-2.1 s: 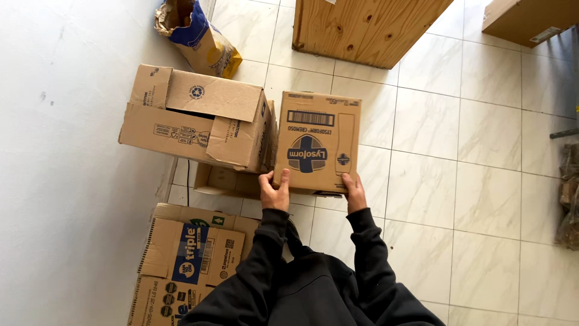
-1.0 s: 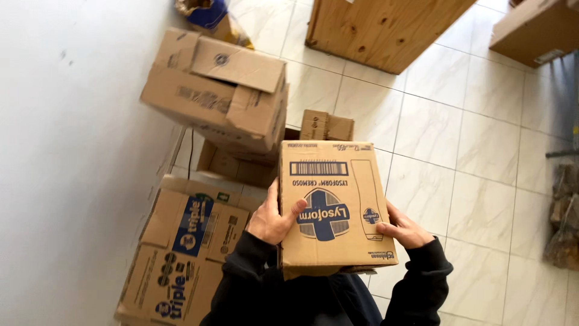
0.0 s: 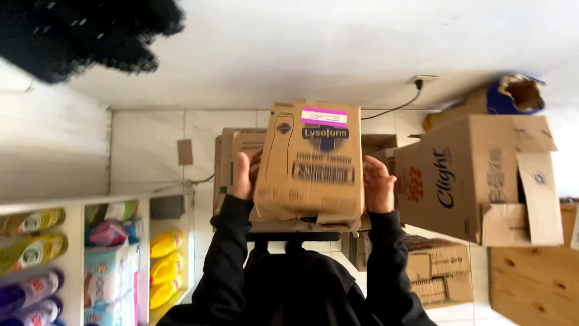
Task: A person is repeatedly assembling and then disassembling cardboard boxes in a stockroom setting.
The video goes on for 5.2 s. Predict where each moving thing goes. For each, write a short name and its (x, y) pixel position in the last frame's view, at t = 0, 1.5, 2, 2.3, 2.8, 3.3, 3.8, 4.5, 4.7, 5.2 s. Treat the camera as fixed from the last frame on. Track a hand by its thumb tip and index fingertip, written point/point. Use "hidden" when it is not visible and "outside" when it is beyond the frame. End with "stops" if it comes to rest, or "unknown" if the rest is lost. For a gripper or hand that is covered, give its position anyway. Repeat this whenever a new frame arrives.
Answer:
Lysoform cardboard box: (310, 163) (297, 171) (301, 172) (306, 158) (307, 161) (312, 172) (310, 173) (317, 126) (301, 142) (299, 168)
left hand: (237, 151)/(262, 149) (283, 181)/(250, 148) (221, 165)/(236, 163) (177, 159)/(234, 148) (223, 150)/(260, 156) (313, 179)/(246, 135) (291, 203)/(254, 144) (260, 212)/(278, 188) (266, 209)/(283, 191) (306, 241)/(298, 214)
right hand: (384, 175)/(366, 158) (305, 152)/(338, 133) (371, 152)/(362, 146) (396, 166)/(382, 161) (380, 168)/(354, 156) (330, 167)/(359, 150) (348, 161)/(355, 143) (397, 168)/(388, 145) (376, 187)/(366, 168) (365, 210)/(354, 203)

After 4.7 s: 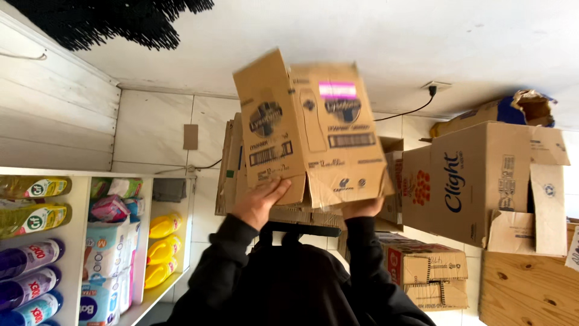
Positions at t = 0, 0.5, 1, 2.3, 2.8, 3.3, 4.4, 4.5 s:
Lysoform cardboard box: (312, 134) (305, 161) (307, 162) (296, 166) stops
left hand: (272, 198)/(291, 181) (307, 234)/(300, 207) (309, 204)/(311, 190) (280, 200)/(287, 163) (278, 201)/(286, 165) (264, 198)/(284, 165) (280, 197)/(285, 160) (279, 199)/(286, 161)
right hand: (383, 185)/(374, 166) (368, 209)/(356, 201) (348, 186)/(357, 182) (309, 196)/(315, 165) (312, 195)/(313, 167) (319, 202)/(310, 169) (303, 199)/(304, 165) (303, 201)/(304, 166)

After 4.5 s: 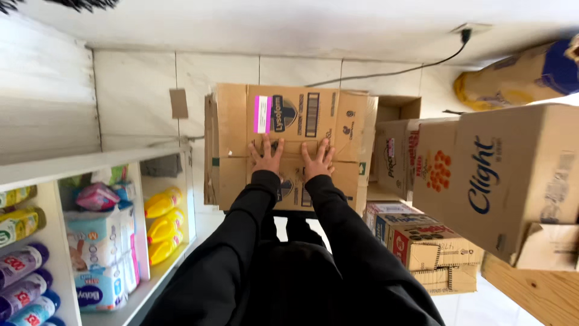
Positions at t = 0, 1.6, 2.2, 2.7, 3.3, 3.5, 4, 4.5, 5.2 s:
small cardboard box with red triple label: (438, 257) (438, 257) (438, 257) (438, 257) (438, 257) (428, 255) (433, 279) outside (388, 273)
left hand: (277, 181)/(282, 139) (399, 218)/(407, 184) (476, 249)/(481, 241) (430, 274)/(430, 262) (442, 272)/(431, 228) (432, 268)/(420, 222) (447, 285)/(434, 244) outside/(497, 282) (409, 280)/(380, 221)
right hand: (304, 182)/(304, 143) (411, 183)/(402, 147) (447, 235)/(426, 228) (421, 272)/(419, 267) (429, 273)/(423, 286) (423, 265)/(412, 280) (433, 295)/(419, 300) outside (407, 276)/(415, 296)

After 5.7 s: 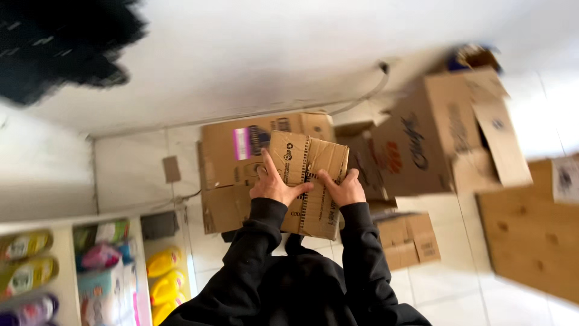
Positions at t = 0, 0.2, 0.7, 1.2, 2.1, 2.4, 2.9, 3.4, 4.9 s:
small cardboard box with red triple label: (307, 184) (289, 170) (277, 170) (277, 173) (269, 161) (256, 137) (249, 128) (262, 140) (275, 169)
left hand: (316, 183)/(264, 152) (300, 182)/(244, 146) (277, 177)/(230, 156) (238, 178)/(242, 178) (177, 174)/(222, 154) (258, 169)/(217, 143) (263, 157)/(193, 139) (231, 175)/(216, 144) (278, 209)/(277, 193)
right hand: (314, 173)/(345, 179) (289, 167)/(325, 162) (274, 168)/(306, 149) (290, 166)/(312, 134) (356, 171)/(326, 145) (284, 188)/(311, 129) (267, 171)/(315, 125) (287, 171)/(324, 111) (325, 194)/(345, 174)

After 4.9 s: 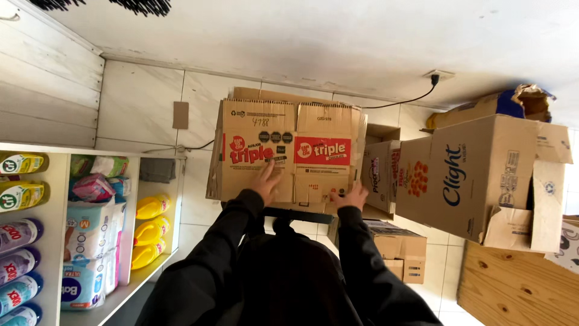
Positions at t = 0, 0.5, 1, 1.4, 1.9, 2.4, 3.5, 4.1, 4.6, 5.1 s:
small cardboard box with red triple label: (289, 152) (286, 159) (291, 166) (286, 166) (279, 164) (283, 157) (251, 143) stops
left hand: (281, 194)/(283, 176) (267, 191)/(287, 160) (270, 195)/(289, 161) (270, 183)/(290, 154) (268, 179)/(286, 154) (288, 182)/(289, 156) (394, 198)/(395, 174) (469, 228)/(467, 191) (494, 228)/(462, 176) (470, 190)/(425, 174)
right hand: (332, 192)/(358, 177) (310, 193)/(316, 161) (306, 195)/(309, 159) (300, 192)/(304, 160) (299, 194)/(300, 159) (295, 187)/(305, 160) (391, 196)/(381, 166) (464, 251)/(457, 230) (499, 241)/(522, 253) (522, 238)/(544, 250)

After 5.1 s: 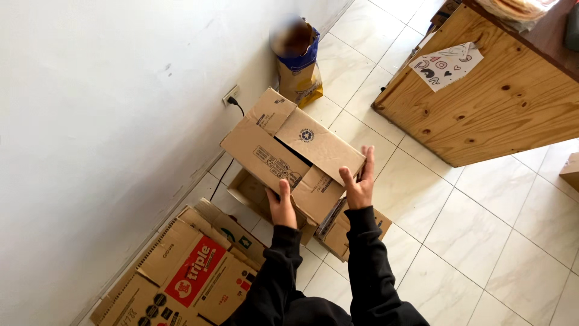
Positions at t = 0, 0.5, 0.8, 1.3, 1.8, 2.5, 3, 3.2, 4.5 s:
Clight cardboard box: (293, 156) (290, 153) (265, 174) (205, 243) (164, 308) (147, 321) (167, 305) (156, 306) (192, 274)
left hand: (284, 178)/(267, 187) (289, 182)/(262, 180) (259, 214)/(231, 206) (188, 300)/(174, 283) outside outside outside outside outside/(217, 317)
right hand: (341, 167)/(371, 145) (336, 180)/(359, 163) (320, 207)/(346, 186) (259, 268)/(276, 233) outside/(190, 269) outside/(145, 283) (210, 250)/(200, 248) (218, 244)/(213, 237) (276, 222)/(271, 226)

